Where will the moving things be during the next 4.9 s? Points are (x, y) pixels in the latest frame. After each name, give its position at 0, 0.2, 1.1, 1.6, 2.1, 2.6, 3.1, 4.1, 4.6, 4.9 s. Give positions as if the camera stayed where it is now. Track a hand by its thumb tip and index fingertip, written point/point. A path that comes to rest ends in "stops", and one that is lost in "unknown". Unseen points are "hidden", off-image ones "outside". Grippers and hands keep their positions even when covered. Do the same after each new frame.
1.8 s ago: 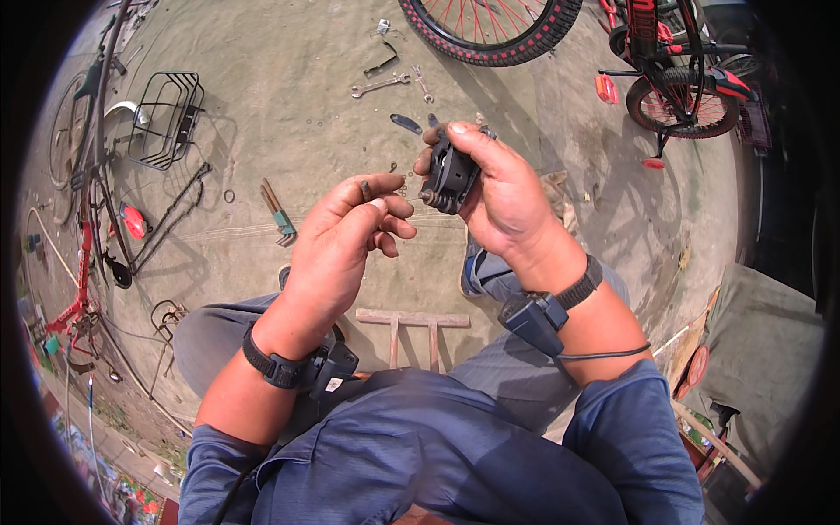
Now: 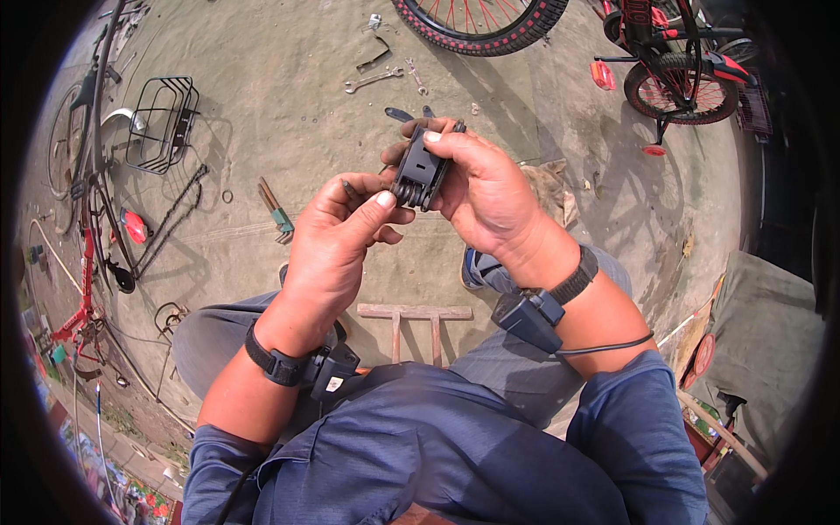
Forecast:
black folding multi-tool body: (421, 168) (414, 166) (415, 167) (415, 161) (420, 151) (422, 155) (420, 157) (435, 160) (446, 168) (453, 168)
small metal screwdriver bit: (353, 194) (347, 189) (348, 191) (345, 193) (351, 199) (321, 180) stops
left hand: (387, 195)/(391, 180) (378, 189)/(384, 176) (395, 201)/(382, 180) (393, 200)/(376, 182) (398, 200)/(381, 192) (347, 179)/(349, 170) stops
right hand: (436, 131)/(411, 129) (439, 138)/(409, 126) (415, 150)/(399, 129) (409, 151)/(388, 136) (406, 165)/(385, 147) (430, 138)/(402, 139) (458, 112)/(399, 135) (425, 151)/(400, 150) (443, 147)/(409, 158) (465, 137)/(421, 159)

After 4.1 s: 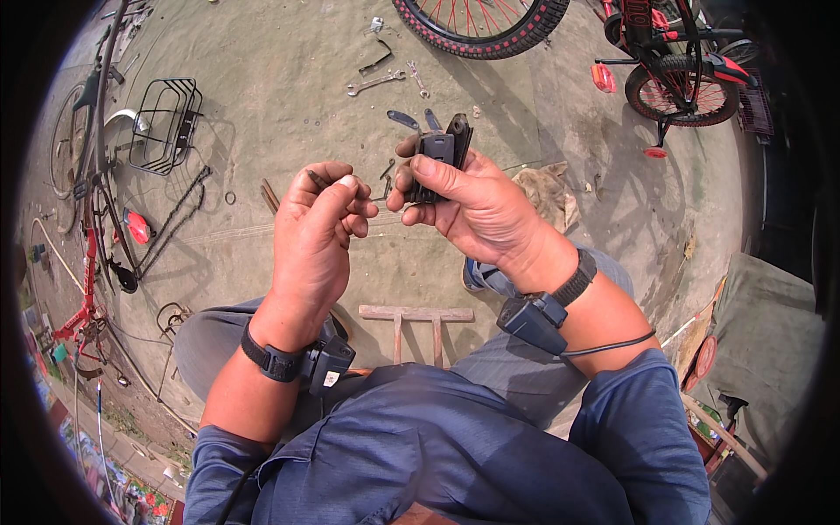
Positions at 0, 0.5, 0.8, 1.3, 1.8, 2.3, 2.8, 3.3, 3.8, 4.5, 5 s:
black folding multi-tool body: (434, 163) (445, 170) (453, 170) (459, 170) (466, 170) (528, 141) (600, 148) (608, 128) (591, 100) (578, 93) (565, 89)
small metal screwdriver bit: (322, 181) (321, 181) (320, 181) (321, 181) (322, 181) hidden hidden hidden hidden (384, 232) (384, 232)
right hand: (425, 153)/(401, 153) (443, 149)/(410, 160) (464, 140)/(421, 162) (480, 142)/(436, 169) (490, 146)/(443, 173) (535, 125)/(495, 140) (613, 141)/(568, 146) (631, 120)/(591, 136) (603, 86)/(579, 114) (583, 79)/(562, 111) (586, 70)/(545, 101)

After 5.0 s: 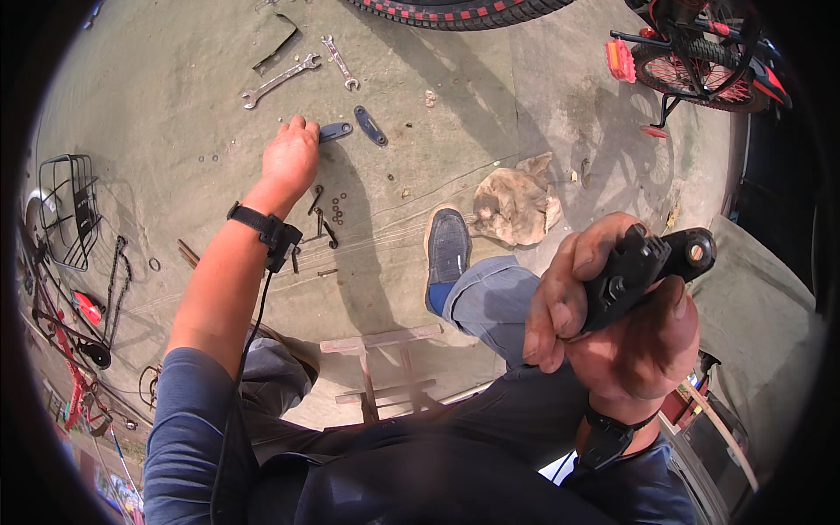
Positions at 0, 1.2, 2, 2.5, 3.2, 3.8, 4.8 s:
black folding multi-tool body: (627, 273) (579, 344) (407, 443) (393, 424) (361, 404) (677, 362) (703, 263)
dark blue oval multi-tool side plate: (329, 133) (310, 201) (289, 507) (251, 438) (294, 472) (561, 366) (626, 303)
left hand: (302, 148)/(308, 137) (276, 186)/(277, 179) (272, 456)/(250, 410) (242, 397)/(221, 327) (282, 423)/(261, 376) (283, 240)/(279, 220) (348, 137)/(357, 128)
right hand: (694, 273)/(574, 255) (633, 308)/(545, 318) (412, 444)/(358, 430) (391, 425)/(340, 404) (315, 436)/(312, 384) (643, 378)/(650, 316) (678, 282)/(674, 245)

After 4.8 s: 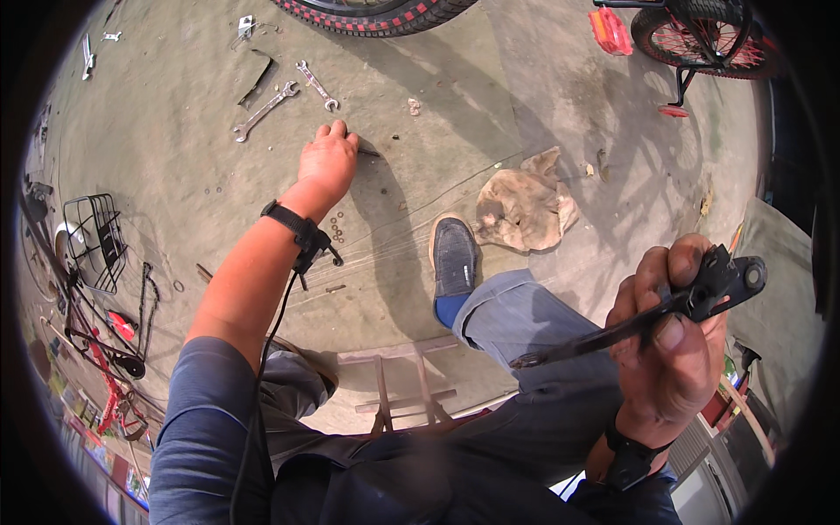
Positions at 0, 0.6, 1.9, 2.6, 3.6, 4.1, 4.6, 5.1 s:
black folding multi-tool body: (709, 286) (712, 309) (271, 470) (279, 507) (302, 515) (288, 494) (278, 471) (279, 474)
dark blue oval multi-tool side plate: (597, 340) (554, 345) (245, 457) (248, 477) (258, 498) (235, 489) (240, 461) (238, 460)
dark blue oval multi-tool side plate: (365, 151) (338, 169) (202, 521) outside outside outside outside outside
left hand: (340, 157)/(349, 146) (343, 186)/(345, 175) (232, 473)/(219, 428) (235, 483)/(230, 447) (251, 509)/(255, 488) (250, 502)/(245, 476) (259, 475)/(252, 454) (260, 474)/(252, 449)
right hand: (664, 320)/(672, 258) (649, 347)/(653, 249) (242, 470)/(234, 428) (248, 502)/(240, 465) (262, 511)/(254, 482) (248, 495)/(236, 464) (246, 475)/(234, 446) (245, 477)/(228, 449)

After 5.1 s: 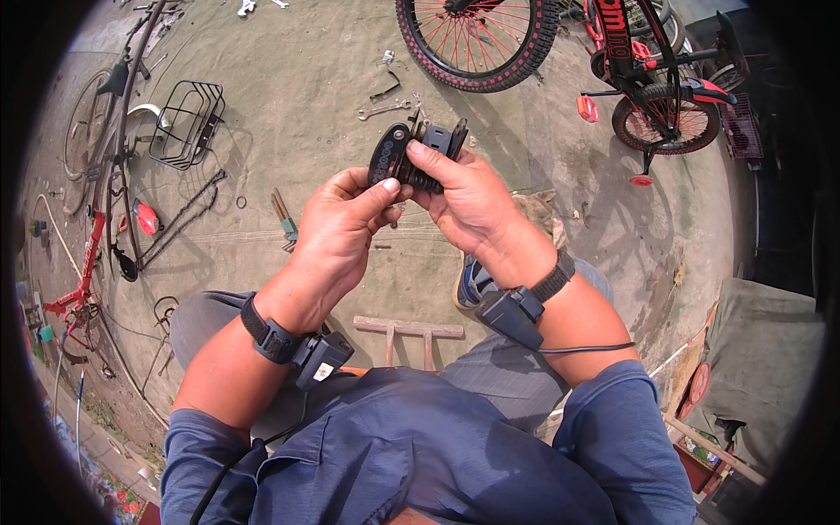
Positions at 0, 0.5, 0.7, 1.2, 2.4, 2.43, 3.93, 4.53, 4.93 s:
dark blue oval multi-tool side plate: (411, 142) (411, 144) (407, 146) (413, 156) (417, 138) (417, 139) (433, 138) (416, 142) (398, 154)
dark blue oval multi-tool side plate: (386, 157) (379, 155) (378, 155) (377, 155) (403, 182) (403, 182) (352, 147) (382, 169) (373, 166)
left hand: (393, 182)/(390, 175) (391, 177)/(386, 171) (391, 177)/(384, 172) (391, 180)/(382, 173) (393, 190)/(389, 182) (394, 190)/(389, 183) (366, 161)/(364, 149) (414, 185)/(404, 168) (402, 187)/(399, 165)
right hand: (417, 143)/(401, 142) (424, 140)/(413, 136) (423, 139)/(415, 136) (427, 144)/(421, 135) (419, 147)/(404, 142) (418, 147)/(404, 142) (443, 128)/(426, 127) (422, 150)/(401, 150) (435, 136)/(410, 142)

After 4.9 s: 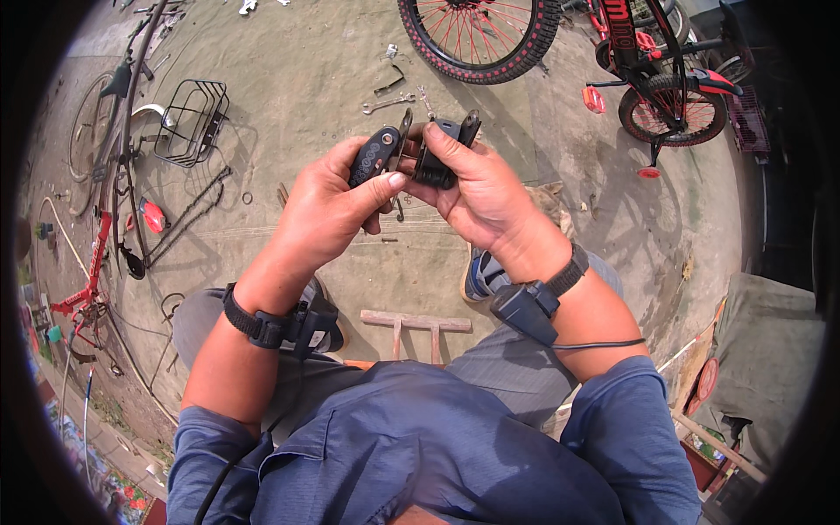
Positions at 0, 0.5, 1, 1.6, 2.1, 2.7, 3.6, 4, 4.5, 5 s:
black folding multi-tool body: (441, 152) (440, 162) (439, 161) (423, 177) (423, 179) (421, 184) (419, 187) (424, 182) (454, 165) (466, 146)
dark blue oval multi-tool side plate: (399, 144) (398, 180) (393, 162) hidden hidden hidden hidden hidden hidden hidden
dark blue oval multi-tool side plate: (374, 156) (378, 160) (349, 145) (343, 140) (355, 146) (365, 146) (366, 148) (357, 146) (370, 205) (389, 238)
left hand: (404, 177)/(401, 155) (373, 178)/(386, 147) (373, 160)/(373, 140) (370, 141)/(362, 158) (382, 149)/(378, 162) (391, 153)/(390, 160) (395, 156)/(391, 163) (388, 155)/(387, 155) (376, 221)/(362, 216) (372, 249)/(374, 244)
right hand: (436, 125)/(411, 132) (424, 143)/(406, 154) (411, 167)/(403, 153) (411, 155)/(389, 165) (412, 153)/(387, 165) (406, 156)/(387, 173) (399, 174)/(384, 179) (408, 167)/(389, 175) (445, 146)/(425, 155) (478, 120)/(447, 133)

